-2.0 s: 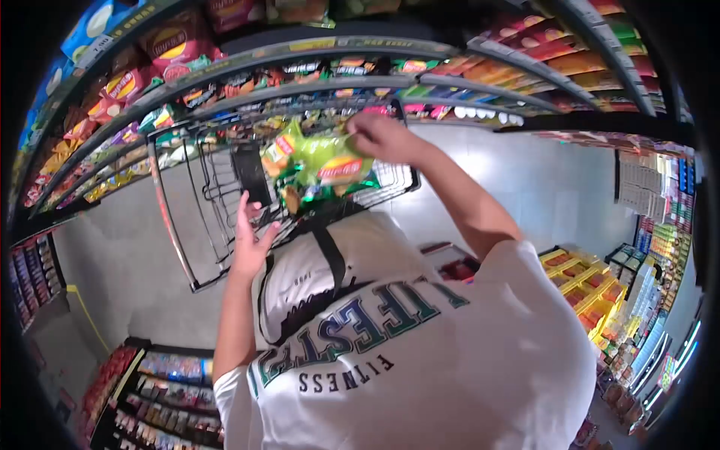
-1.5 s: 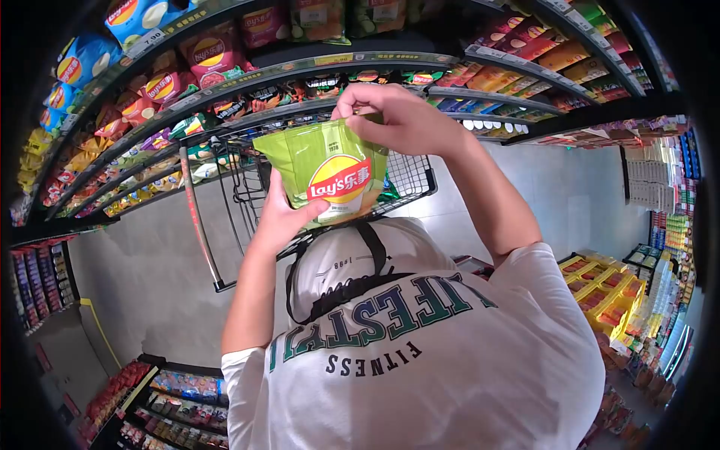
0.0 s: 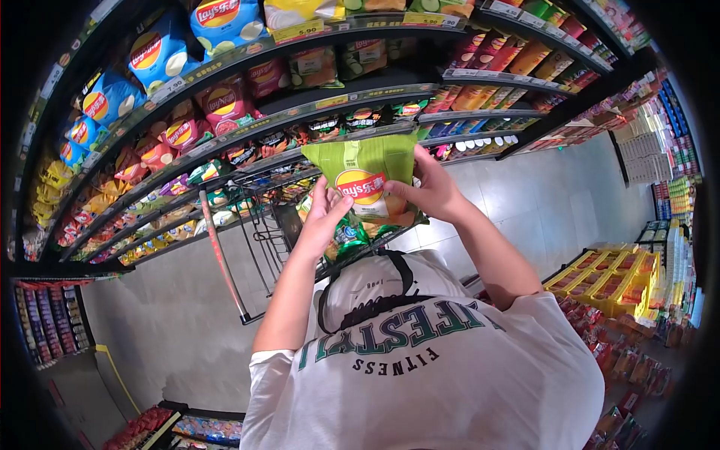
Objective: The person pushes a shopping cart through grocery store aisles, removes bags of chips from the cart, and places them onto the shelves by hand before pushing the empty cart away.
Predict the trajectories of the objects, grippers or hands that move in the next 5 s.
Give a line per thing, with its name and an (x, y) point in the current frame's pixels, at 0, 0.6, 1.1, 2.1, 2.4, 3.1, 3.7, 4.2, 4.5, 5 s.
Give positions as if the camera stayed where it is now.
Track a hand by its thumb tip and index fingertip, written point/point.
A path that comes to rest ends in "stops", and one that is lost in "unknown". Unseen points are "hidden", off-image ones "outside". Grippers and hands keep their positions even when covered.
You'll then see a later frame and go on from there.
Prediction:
light green Lay's chip bag: (363, 180) (392, 128) (401, 61) (411, 63) stops
light green Lay's chip bag: (306, 207) (306, 207) (306, 207) (306, 207) (306, 207) (306, 207) (308, 207) (332, 191) (364, 148) (361, 62)
left hand: (349, 198)/(331, 173) (336, 268)/(332, 262) (335, 278)/(338, 277) (344, 280)/(344, 277) (343, 265)/(342, 259) (312, 269)/(310, 270) (307, 265)/(304, 269) (314, 247)/(299, 232) (361, 179)/(341, 142) (365, 83)/(351, 70)
right hand: (388, 188)/(387, 149) (418, 133)/(416, 109) (425, 60)/(421, 45) (418, 79)/(428, 65) (409, 207)/(404, 194) (373, 210)/(375, 201) (315, 209)/(326, 201) (351, 192)/(342, 175) (389, 154)/(379, 128) (450, 178)/(452, 166)

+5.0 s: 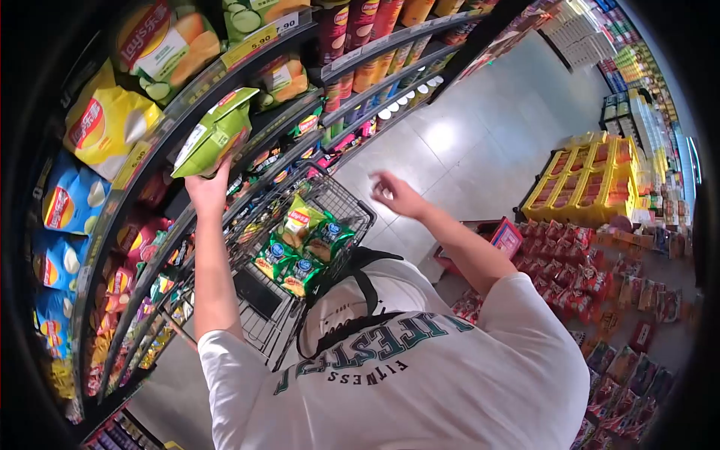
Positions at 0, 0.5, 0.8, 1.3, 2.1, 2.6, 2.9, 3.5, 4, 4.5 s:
light green Lay's chip bag: (216, 135) (241, 115) stops
light green Lay's chip bag: (299, 222) (299, 222) (299, 222) (299, 222) (290, 227) (292, 248) (258, 249) (181, 176) (185, 171) (187, 173)
left hand: (233, 155)/(212, 146) (241, 121)/(230, 136) (244, 139)/(217, 142) (310, 329)/(306, 323) (341, 326)/(335, 320) (294, 295)/(262, 276) (255, 267)/(228, 235) (177, 189)/(164, 185) (168, 196)/(165, 197) (271, 339)/(269, 333)
right hand: (375, 197)/(373, 179) (429, 277)/(432, 269) (400, 249)/(401, 240) (324, 226)/(327, 219) (304, 232)/(310, 223) (305, 241)/(300, 228) (274, 240)/(263, 221) (383, 279)/(377, 266) (383, 268)/(384, 260) (327, 250)/(326, 246)

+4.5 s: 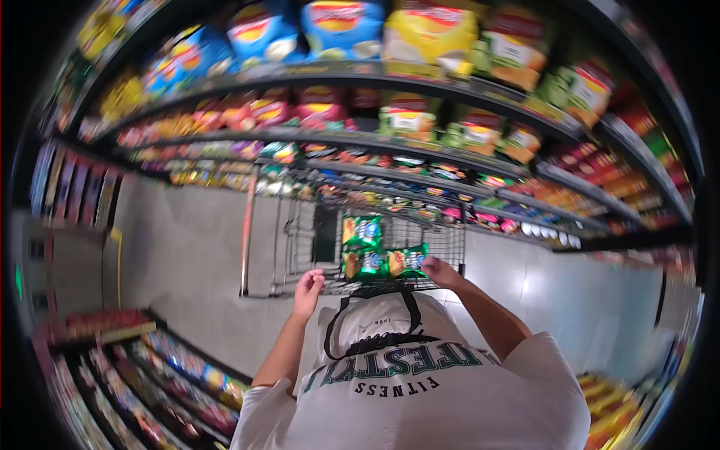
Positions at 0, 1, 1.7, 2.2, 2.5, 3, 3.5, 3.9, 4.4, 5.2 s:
metal shopping cart: (354, 236) (354, 236) (354, 236) (354, 236) (354, 236) (354, 236) (354, 236) (354, 236) (357, 237) (337, 200)
left hand: (322, 276)/(323, 272) (267, 317)/(268, 315) (241, 360)/(247, 351) (269, 365)/(280, 348) (275, 347)/(279, 330) (286, 344)/(288, 346) (293, 368)/(296, 367) (267, 370)/(270, 368) (270, 383)/(274, 384) (169, 338)/(171, 335)
right hand: (422, 270)/(423, 266) (231, 397)/(249, 385) (298, 342)/(312, 348) (343, 321)/(352, 323) (295, 327)/(298, 328) (333, 341)/(343, 342) (295, 342)/(295, 336) (227, 353)/(226, 349) (241, 250)/(238, 246) (237, 260)/(237, 252)

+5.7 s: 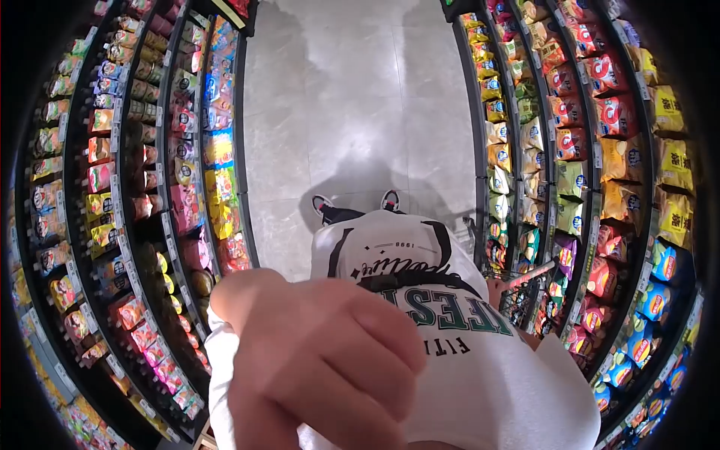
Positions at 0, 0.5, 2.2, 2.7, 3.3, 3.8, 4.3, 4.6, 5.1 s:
metal shopping cart: (520, 295) (498, 284) (472, 188) (457, 117) (457, 48) (449, 2) outside outside outside
left hand: outside (137, 438)/outside (222, 112)/(218, 119) (273, 26)/(274, 30) outside outside outside outside outside
right hand: (482, 285)/(485, 283) (465, 274)/(469, 270) (423, 114)/(429, 113) (419, 30)/(425, 30) outside outside outside outside outside

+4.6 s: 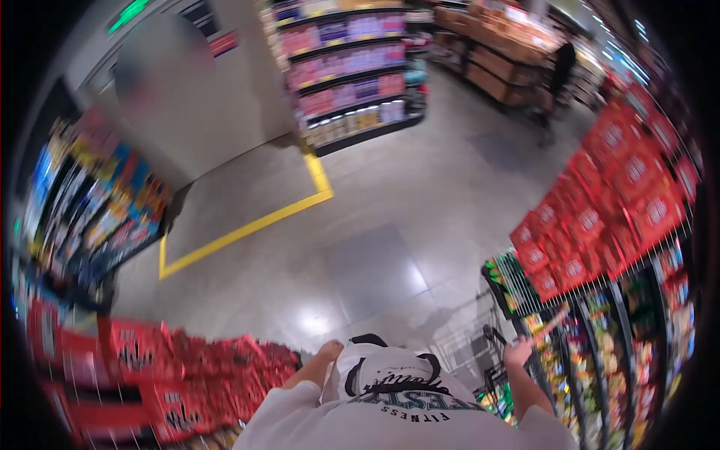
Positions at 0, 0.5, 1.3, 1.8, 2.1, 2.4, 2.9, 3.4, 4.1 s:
metal shopping cart: (523, 371) (521, 362) (537, 393) (552, 401) (566, 400) (574, 406) (581, 409) (575, 425) (591, 420)
dark green chip bag: hidden (503, 393) (503, 393) (503, 393) (503, 393) (503, 393) (503, 393) (503, 393) (525, 418)
left hand: (343, 345)/(342, 345) (346, 280)/(342, 283) (504, 343)/(509, 343) (518, 369)/(518, 367) (538, 370)/(537, 366) (558, 362)/(557, 357) (575, 366)/(577, 363) (583, 377)/(585, 378) (592, 386)/(594, 387)
right hand: (510, 346)/(516, 342) (487, 331)/(493, 322) (478, 352)/(491, 355) (502, 371)/(504, 376) (523, 369)/(520, 378) (533, 362)/(541, 370) (558, 382)/(557, 384) (542, 427)/(536, 435) (545, 423)/(544, 432)

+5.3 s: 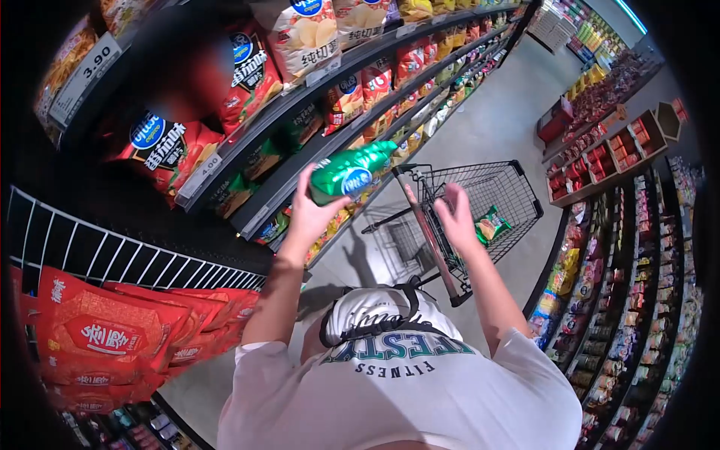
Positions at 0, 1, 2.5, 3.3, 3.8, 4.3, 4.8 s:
metal shopping cart: (470, 219) (466, 217) (445, 231) (407, 250) (396, 256) (402, 244) (398, 241)
dark green chip bag: (349, 173) (312, 124) stops
left hand: (349, 201)/(319, 166) (319, 128)/(307, 140) (376, 275)/(369, 258) (359, 314)/(343, 303) (354, 321)/(337, 311) (346, 324)/(331, 317) (381, 352)/(364, 340)
right hand: (431, 211)/(445, 189) (424, 267)/(435, 248) (470, 281)/(468, 270) (451, 292)/(445, 281) (435, 301)/(430, 297) (429, 261)/(427, 259) (432, 215)/(429, 215)

